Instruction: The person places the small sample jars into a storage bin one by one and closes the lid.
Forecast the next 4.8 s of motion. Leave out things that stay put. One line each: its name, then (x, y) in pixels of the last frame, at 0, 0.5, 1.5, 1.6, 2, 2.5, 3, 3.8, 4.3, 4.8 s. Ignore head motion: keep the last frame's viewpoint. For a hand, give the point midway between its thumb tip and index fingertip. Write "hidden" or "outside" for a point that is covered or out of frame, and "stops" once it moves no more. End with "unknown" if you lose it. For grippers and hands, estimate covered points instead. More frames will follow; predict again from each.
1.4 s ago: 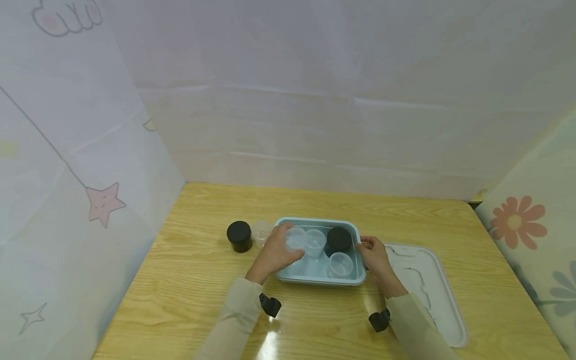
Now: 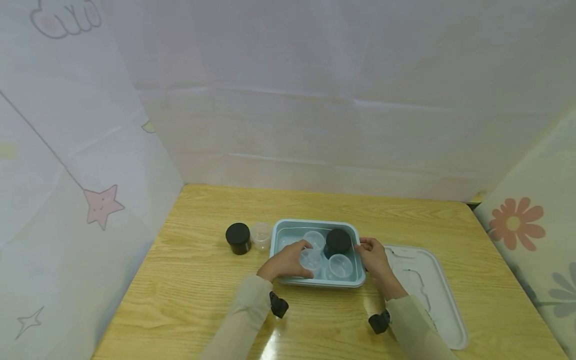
left hand: (319, 264) (322, 265) (321, 265) (320, 264) (315, 256) (297, 243) (279, 242) (247, 239) (241, 236) (242, 232)

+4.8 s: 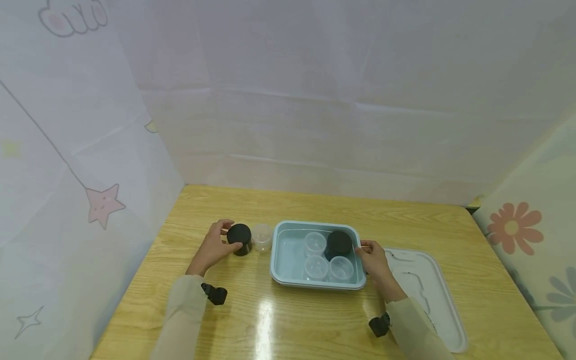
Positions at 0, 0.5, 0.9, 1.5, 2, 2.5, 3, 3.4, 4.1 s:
black sample jar: (239, 239) (239, 239) (240, 239) (237, 237) (239, 229) (246, 222) (262, 216) (277, 217) (288, 224)
left hand: (242, 233) (242, 236) (243, 236) (241, 234) (244, 225) (251, 219) (267, 213) (283, 214) (295, 220)

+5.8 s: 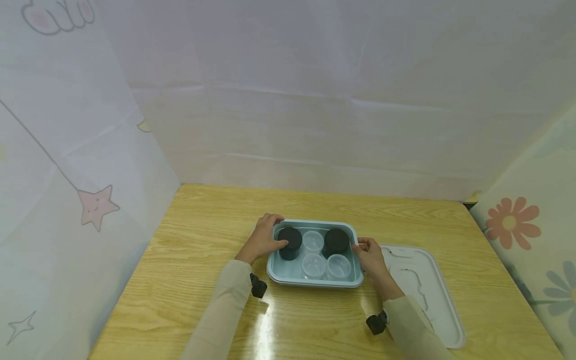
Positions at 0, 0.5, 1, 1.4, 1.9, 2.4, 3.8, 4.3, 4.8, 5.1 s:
clear plastic sample jar: (260, 238) (260, 238) (260, 238) (260, 238) (260, 238) (259, 236) (260, 222) (268, 231) (276, 243) (283, 253)
left hand: (292, 231) (289, 227) (274, 224) (266, 225) (266, 233) (267, 233) (267, 221) (275, 229) (285, 243) (291, 253)

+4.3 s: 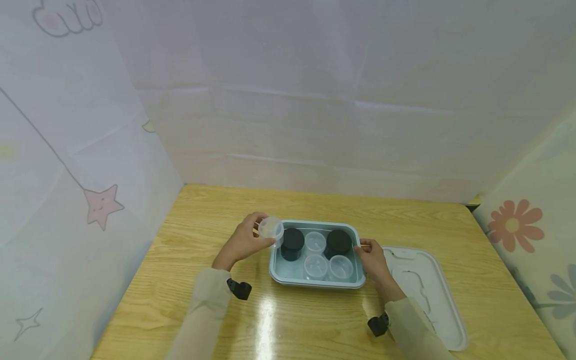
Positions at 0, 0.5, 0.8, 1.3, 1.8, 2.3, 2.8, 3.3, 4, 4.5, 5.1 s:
clear plastic sample jar: (271, 231) (279, 243) (285, 253) (287, 258) (287, 260) (287, 260) (287, 261) (290, 266) stops
left hand: (278, 230) (288, 243) (293, 253) (295, 260) (294, 259) (294, 258) (294, 258) (293, 255) (286, 256) (279, 268) (315, 305)
right hand: (365, 246) (365, 246) (365, 246) (364, 246) (364, 246) (364, 246) (364, 247) (365, 247) (367, 246) (379, 247) (404, 248)

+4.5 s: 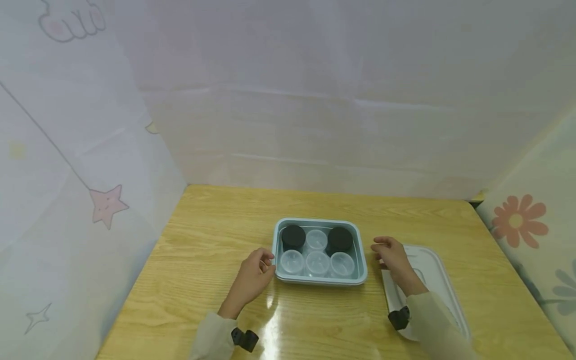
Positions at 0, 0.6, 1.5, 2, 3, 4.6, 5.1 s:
left hand: (280, 265) (315, 301) (389, 327) (400, 335) (393, 327) (376, 303) (374, 306)
right hand: (381, 245) (406, 245) (438, 246) (444, 247) (440, 253) unknown

